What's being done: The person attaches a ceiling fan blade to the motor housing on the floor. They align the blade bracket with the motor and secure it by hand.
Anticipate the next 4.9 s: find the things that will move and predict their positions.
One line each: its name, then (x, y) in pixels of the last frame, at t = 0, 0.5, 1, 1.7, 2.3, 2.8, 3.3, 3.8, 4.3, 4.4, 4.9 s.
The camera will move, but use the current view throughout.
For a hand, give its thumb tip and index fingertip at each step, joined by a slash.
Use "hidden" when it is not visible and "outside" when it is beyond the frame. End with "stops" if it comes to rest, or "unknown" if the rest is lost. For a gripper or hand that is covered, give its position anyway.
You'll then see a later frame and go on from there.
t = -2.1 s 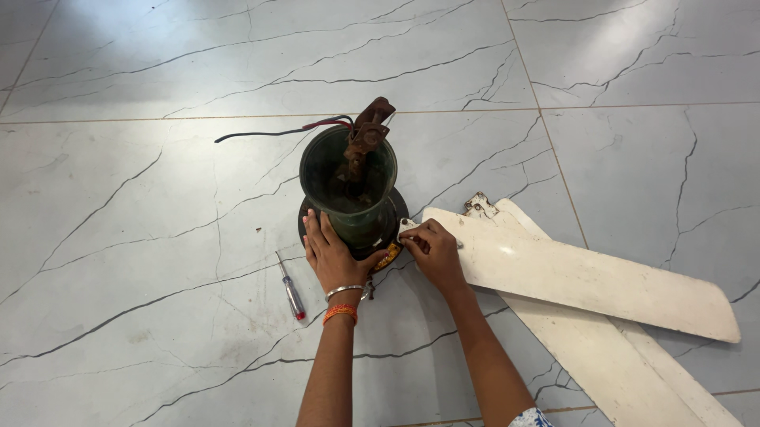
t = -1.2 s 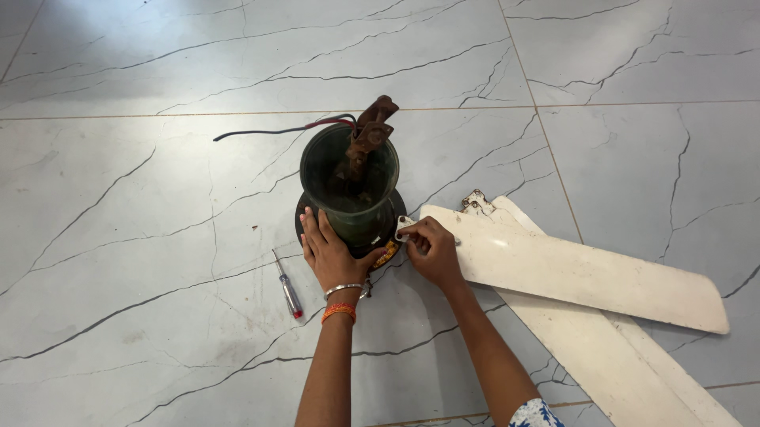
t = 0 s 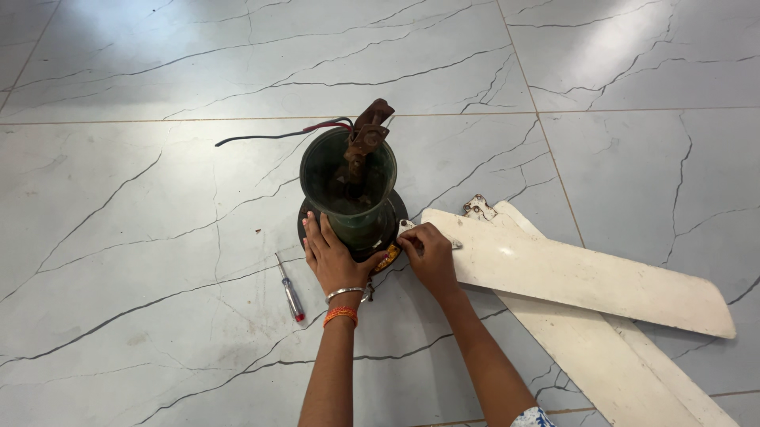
right hand: (398, 238)/(403, 237) (402, 220)/(409, 223) (402, 221)/(408, 220) (405, 224)/(405, 220) (403, 223)/(407, 222) (400, 224)/(409, 224) (404, 226)/(405, 220) (401, 222)/(408, 222) (402, 222)/(406, 221) (403, 223)/(405, 220) (396, 243)/(402, 241)

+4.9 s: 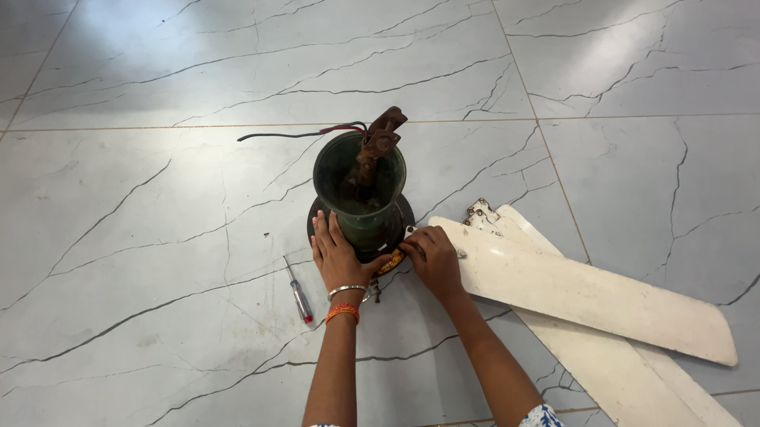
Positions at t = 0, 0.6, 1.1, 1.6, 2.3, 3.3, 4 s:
right hand: (402, 245)/(408, 243) (406, 248)/(404, 242) (400, 244)/(411, 241) (408, 245)/(406, 240) (405, 245)/(407, 239) (409, 227)/(412, 223) (410, 225)/(415, 226)

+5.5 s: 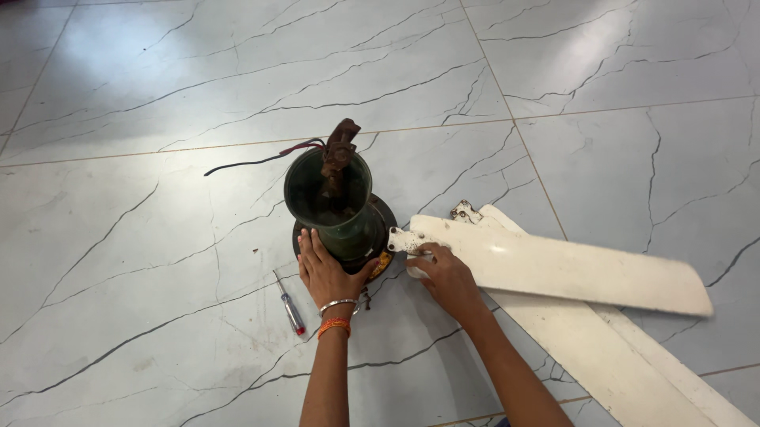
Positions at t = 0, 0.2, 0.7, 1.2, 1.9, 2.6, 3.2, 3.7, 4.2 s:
white fan blade: (556, 266) (544, 235) (516, 183) (505, 169) (479, 152) (444, 126) (388, 107) (364, 95) (291, 97)
left hand: (380, 261)/(310, 229) (377, 260)/(312, 234) (369, 261)/(309, 220) (367, 256)/(318, 224) (364, 262)/(318, 226) (360, 260)/(318, 232) (366, 254)/(311, 215) (369, 248)/(310, 219) (374, 241)/(310, 219)
right hand: (421, 280)/(409, 263) (426, 267)/(435, 256) (432, 247)/(436, 238) (430, 246)/(434, 224) (415, 239)/(418, 217) (379, 255)/(389, 221) (401, 259)/(402, 235) (396, 266)/(401, 238) (394, 271)/(401, 234)

